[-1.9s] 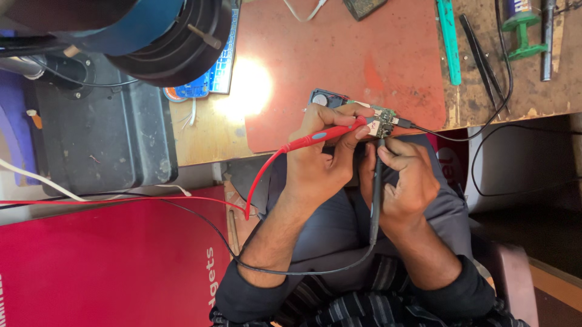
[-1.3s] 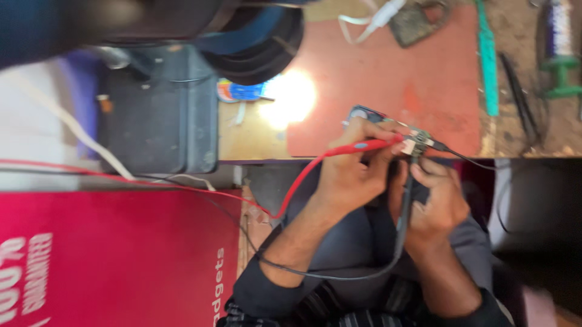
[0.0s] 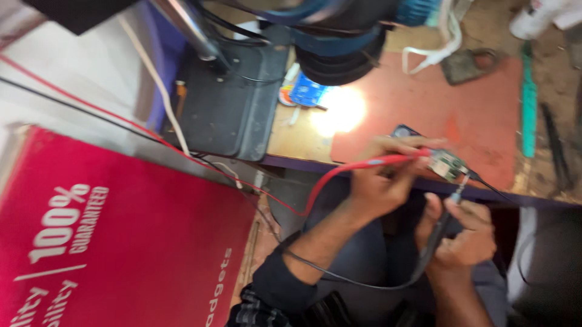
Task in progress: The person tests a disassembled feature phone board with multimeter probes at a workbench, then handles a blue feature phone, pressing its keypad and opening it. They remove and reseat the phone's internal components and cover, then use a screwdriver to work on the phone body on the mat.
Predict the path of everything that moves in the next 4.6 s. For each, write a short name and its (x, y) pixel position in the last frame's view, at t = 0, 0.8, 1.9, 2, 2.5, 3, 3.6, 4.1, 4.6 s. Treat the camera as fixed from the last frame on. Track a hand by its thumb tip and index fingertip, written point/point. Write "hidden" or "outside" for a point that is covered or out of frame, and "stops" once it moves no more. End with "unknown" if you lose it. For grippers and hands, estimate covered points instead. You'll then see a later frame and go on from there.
green phone circuit board with screen: (429, 156) (431, 153) (393, 220) (394, 221) (404, 226) (404, 226) (347, 197) (306, 77) (282, 157)
blue phone inner housing: (309, 91) (309, 91) (309, 91) (309, 91) (309, 91) (309, 91) (309, 91) (309, 91) (328, 125)
black charging cable: (491, 188) (492, 185) (456, 271) (456, 271) (469, 282) (472, 287) (518, 298) hidden hidden
left hand: (422, 160)/(411, 150) (228, 287)/(219, 286) (417, 221)/(424, 216) (420, 223)/(426, 219) (431, 229)/(437, 225) (431, 231)/(438, 227) (375, 196)/(380, 191) (319, 89)/(291, 80) (302, 155)/(281, 144)
right hand: (429, 197)/(452, 206) (460, 184)/(474, 167) (435, 251)/(451, 246) (435, 249)/(452, 247) (445, 253)/(463, 256) (444, 255)/(464, 257) (500, 269)/(509, 265) (555, 307)/(568, 291) outside

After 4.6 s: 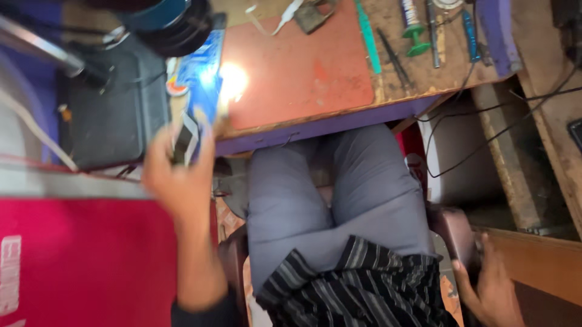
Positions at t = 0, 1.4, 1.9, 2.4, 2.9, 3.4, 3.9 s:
right hand: (456, 264)/(484, 234) outside unknown

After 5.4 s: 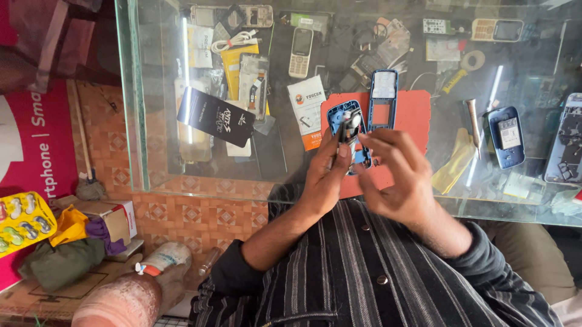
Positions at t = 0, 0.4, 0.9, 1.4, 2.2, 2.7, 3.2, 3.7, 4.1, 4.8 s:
green phone circuit board with screen: (349, 129) (368, 141) (380, 149) (374, 150) (379, 150) (388, 150) (391, 151) (395, 149) (389, 144) (391, 150)
blue phone inner housing: (346, 127) (349, 127) (361, 136) (366, 141) (377, 146) (387, 148) (390, 148) (394, 146) (388, 141) (389, 148)
left hand: (340, 147)/(356, 124) (342, 148)/(317, 105) (351, 148)/(352, 112) (353, 151)/(355, 114) (362, 142)/(365, 106) (382, 143)/(392, 109) (388, 156)/(391, 105) (397, 161)/(390, 100) (391, 153)/(379, 93) (388, 165)/(368, 105)
right hand: (367, 160)/(369, 134) (374, 148)/(379, 116) (368, 154)/(387, 126) (366, 156)/(379, 130) (372, 167)/(391, 117) (396, 164)/(395, 153) (397, 176)/(399, 172) (407, 178)/(404, 169) (427, 178)/(407, 164) (405, 181)/(409, 165)

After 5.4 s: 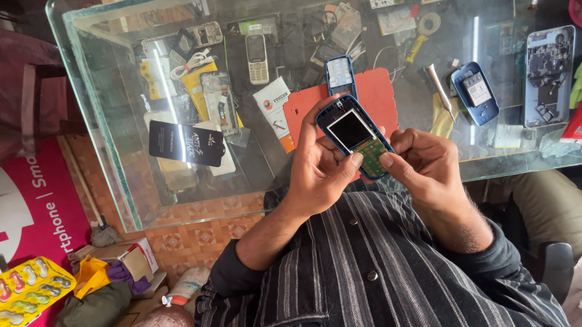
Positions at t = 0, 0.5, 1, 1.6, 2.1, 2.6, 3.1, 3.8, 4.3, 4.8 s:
green phone circuit board with screen: (357, 140) (352, 132) (347, 125) (354, 116) (369, 120) (393, 124) (390, 138) (387, 134) (388, 155) (376, 142)
blue phone inner housing: (356, 138) (350, 130) (347, 122) (354, 113) (369, 117) (394, 122) (391, 135) (387, 132) (387, 148) (376, 140)
left hand: (357, 154)/(333, 96) (357, 147)/(322, 95) (374, 128)/(332, 93) (378, 120)/(347, 90) (377, 134)/(383, 111) (384, 144)/(397, 131) (373, 155)/(385, 145) (368, 155)/(376, 133) (364, 163)/(373, 143) (351, 148)/(348, 121)
right hand: (386, 159)/(391, 162) (402, 149)/(388, 137) (383, 141)/(380, 135) (383, 136)/(384, 134) (385, 142)/(389, 144) (388, 151)/(393, 149) (396, 158)/(401, 154) (389, 150)/(421, 102) (410, 140)/(403, 128) (390, 163)/(396, 136)

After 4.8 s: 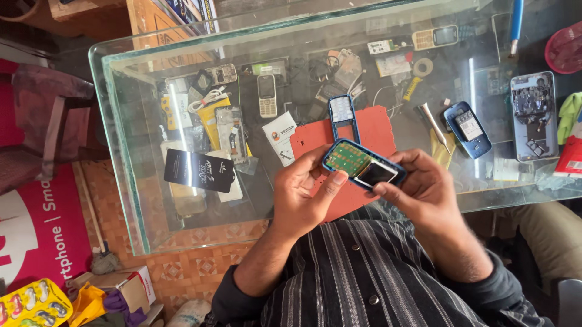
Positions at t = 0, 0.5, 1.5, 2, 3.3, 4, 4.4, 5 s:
green phone circuit board with screen: (365, 168) (363, 201) (372, 205) (369, 203) (403, 228) (412, 242) (417, 243) (418, 227)
blue phone inner housing: (365, 166) (362, 197) (370, 200) (367, 195) (402, 225) (412, 239) (416, 240) (417, 219)
left hand: (340, 174)/(338, 148) (357, 189)/(361, 172) (369, 203)/(372, 178) (368, 204)/(369, 177) (398, 202)/(420, 184) (420, 216)/(437, 196) (418, 226)/(438, 200) (419, 226)/(436, 196)
right hand: (380, 189)/(385, 164) (384, 185)/(390, 170) (378, 194)/(378, 173) (376, 189)/(379, 175) (410, 210)/(421, 190) (420, 212)/(436, 206) (431, 216)/(444, 213) (428, 208)/(445, 207)

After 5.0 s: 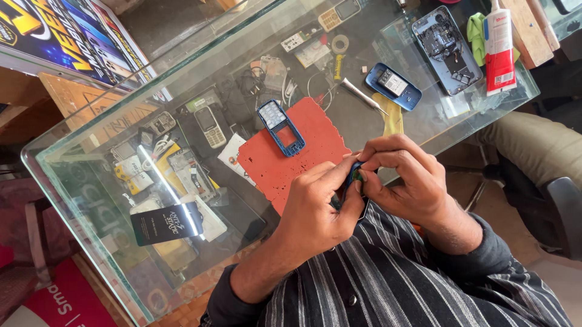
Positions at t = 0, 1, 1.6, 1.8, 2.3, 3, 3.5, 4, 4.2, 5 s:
green phone circuit board with screen: (356, 189) (377, 203) (384, 209) (379, 207) (364, 196) hidden hidden hidden (326, 175) (339, 166)
blue phone inner housing: (353, 182) (379, 188) (384, 199) (380, 198) (363, 193) (340, 183) (343, 192) (342, 200) (327, 169) (337, 162)
left hand: (358, 187)/(360, 153) (370, 185)/(373, 177) (380, 193)/(388, 179) (375, 191)/(383, 177) (351, 182)/(357, 161) (345, 182)/(340, 165) (351, 199)/(357, 198) (348, 190)/(342, 182) (339, 178)/(327, 157) (318, 170)/(305, 141)
right hand: (359, 168)/(371, 161) (379, 178)/(378, 167) (388, 186)/(384, 174) (381, 183)/(378, 173) (383, 175)/(364, 153) (350, 178)/(355, 165) (353, 201)/(369, 181) (354, 184)/(358, 169) (352, 178)/(348, 165) (363, 163)/(354, 142)

